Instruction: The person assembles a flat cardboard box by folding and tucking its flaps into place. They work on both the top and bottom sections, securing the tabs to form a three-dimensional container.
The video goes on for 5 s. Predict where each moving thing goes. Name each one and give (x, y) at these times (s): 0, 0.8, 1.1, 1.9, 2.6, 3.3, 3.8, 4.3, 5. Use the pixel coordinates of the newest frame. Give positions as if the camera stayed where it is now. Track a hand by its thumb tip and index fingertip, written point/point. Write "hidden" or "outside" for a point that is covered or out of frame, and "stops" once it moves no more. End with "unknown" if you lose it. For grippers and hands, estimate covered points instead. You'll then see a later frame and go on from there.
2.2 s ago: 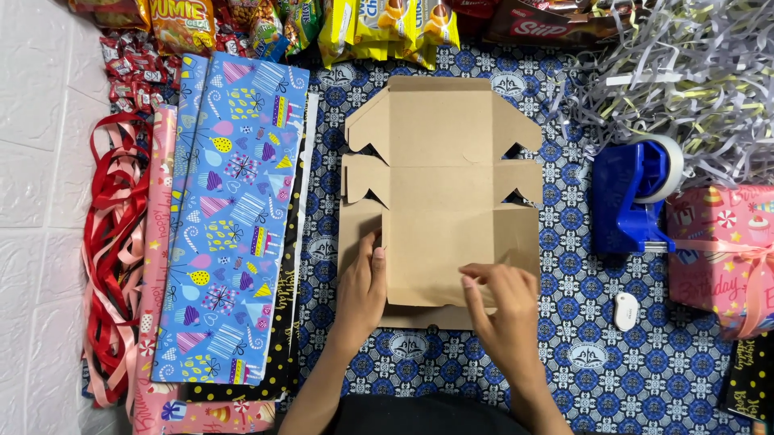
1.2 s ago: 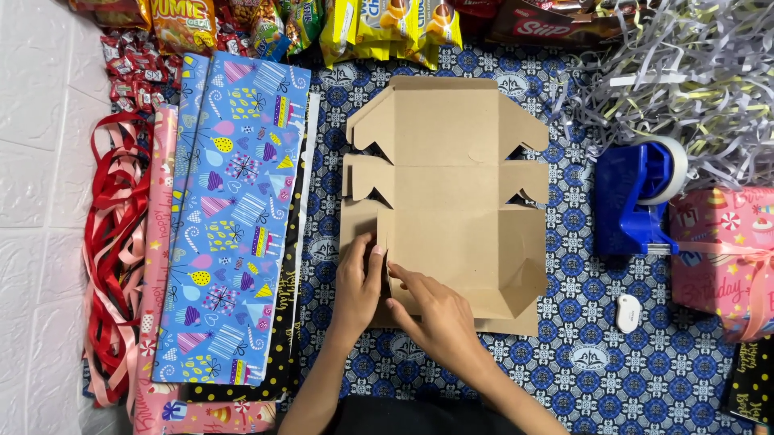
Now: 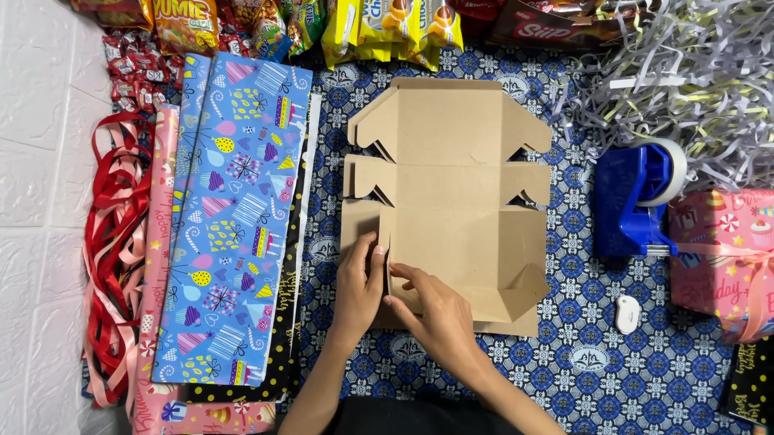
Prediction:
brown cardboard folding box: (450, 201) (449, 200) (449, 200) (449, 201) (450, 200) (432, 195) stops
left hand: (380, 249)/(383, 239) (381, 253)/(383, 248) (383, 254)/(385, 249) (392, 257)/(391, 246) (380, 258)/(380, 242) (379, 255)/(368, 225) (367, 255)/(362, 224) (375, 254)/(367, 220) (387, 259)/(376, 225)
right hand: (387, 301)/(395, 269) (390, 296)/(396, 272) (390, 293)/(400, 268) (394, 286)/(402, 275) (470, 280)/(464, 269) (514, 263)/(525, 247) (510, 270)/(520, 263) (515, 271)/(517, 280) (500, 279)/(507, 279)

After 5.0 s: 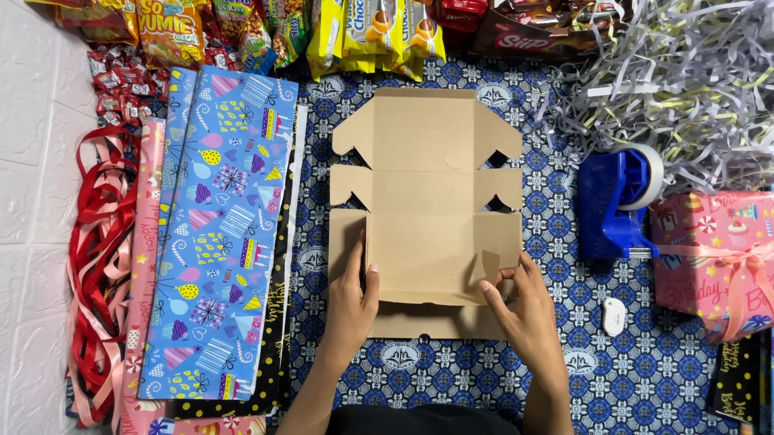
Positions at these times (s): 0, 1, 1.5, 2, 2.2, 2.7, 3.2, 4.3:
left hand: (375, 267)/(363, 233) (493, 230)/(508, 208) (495, 234)/(496, 224) (492, 241)/(492, 223) (490, 243)/(497, 224) (489, 246)/(497, 215) (487, 228)/(500, 212) (375, 270)/(371, 243)
right hand: (487, 284)/(494, 284) (502, 282)/(504, 275) (507, 278)/(513, 274) (515, 284)/(520, 285) (513, 281)/(518, 283) (499, 266)/(507, 268) (496, 260)/(508, 254) (491, 266)/(497, 255)

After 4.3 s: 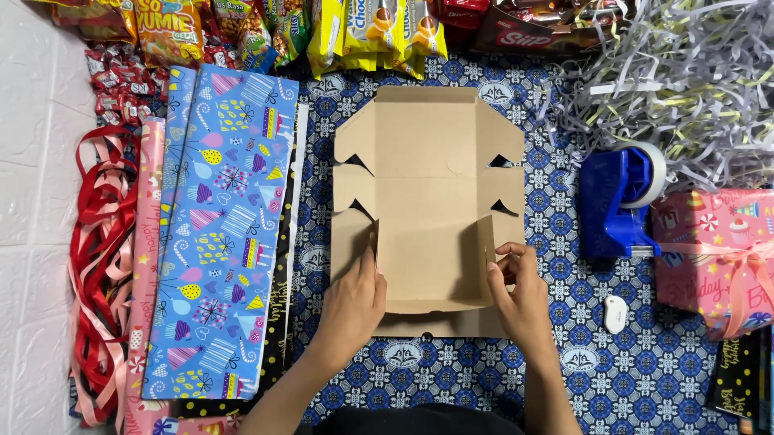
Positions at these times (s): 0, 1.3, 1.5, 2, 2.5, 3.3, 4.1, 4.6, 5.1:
left hand: (379, 270)/(374, 243) (380, 276)/(374, 234) (383, 269)/(374, 236) (382, 279)/(367, 229) (381, 276)/(369, 228) (352, 230)/(315, 193) (373, 234)/(344, 189) (374, 239)/(374, 202) (365, 240)/(381, 201)
right hand: (495, 266)/(501, 254) (484, 272)/(487, 260) (480, 272)/(490, 258) (487, 288)/(489, 245) (483, 277)/(488, 250) (525, 238)/(532, 215) (483, 250)/(513, 205) (485, 245)/(510, 205) (504, 244)/(512, 200)

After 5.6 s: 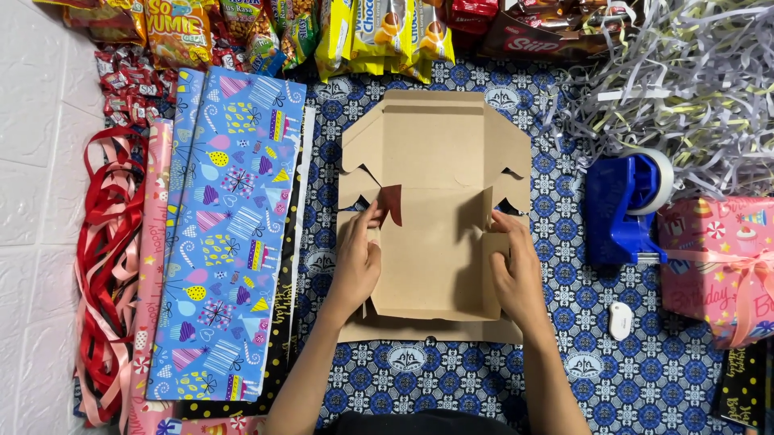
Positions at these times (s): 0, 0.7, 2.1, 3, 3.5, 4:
brown cardboard folding box: (433, 213) (431, 213) (439, 239) (438, 216) (431, 204) (435, 204)
left hand: (369, 248)/(374, 202) (367, 249)/(384, 207) (380, 244)/(381, 217) (378, 187)/(379, 218) (379, 180)/(382, 186) (382, 180)/(383, 193)
right hand: (500, 256)/(491, 213) (494, 256)/(494, 214) (482, 250)/(498, 220) (508, 197)/(490, 187) (498, 182)/(490, 174) (497, 197)/(488, 183)

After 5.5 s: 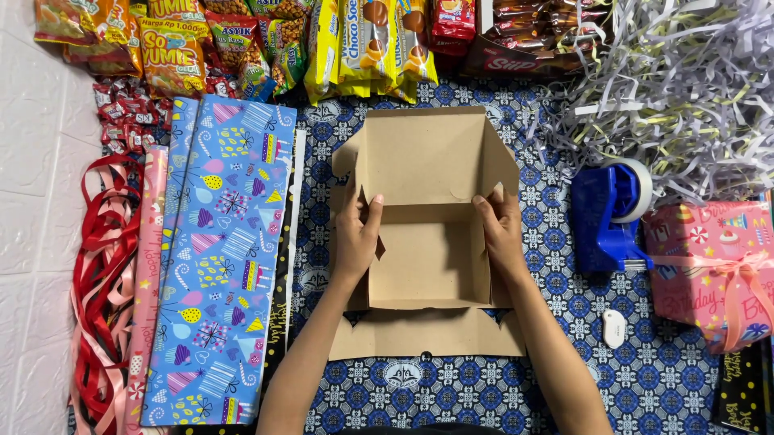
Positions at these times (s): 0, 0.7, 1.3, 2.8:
left hand: (377, 199)/(369, 178) (388, 205)/(387, 172) (389, 209)/(391, 179) (398, 222)/(415, 206)
right hand: (481, 198)/(495, 168) (472, 197)/(464, 174) (464, 204)/(461, 181) (442, 223)/(430, 203)

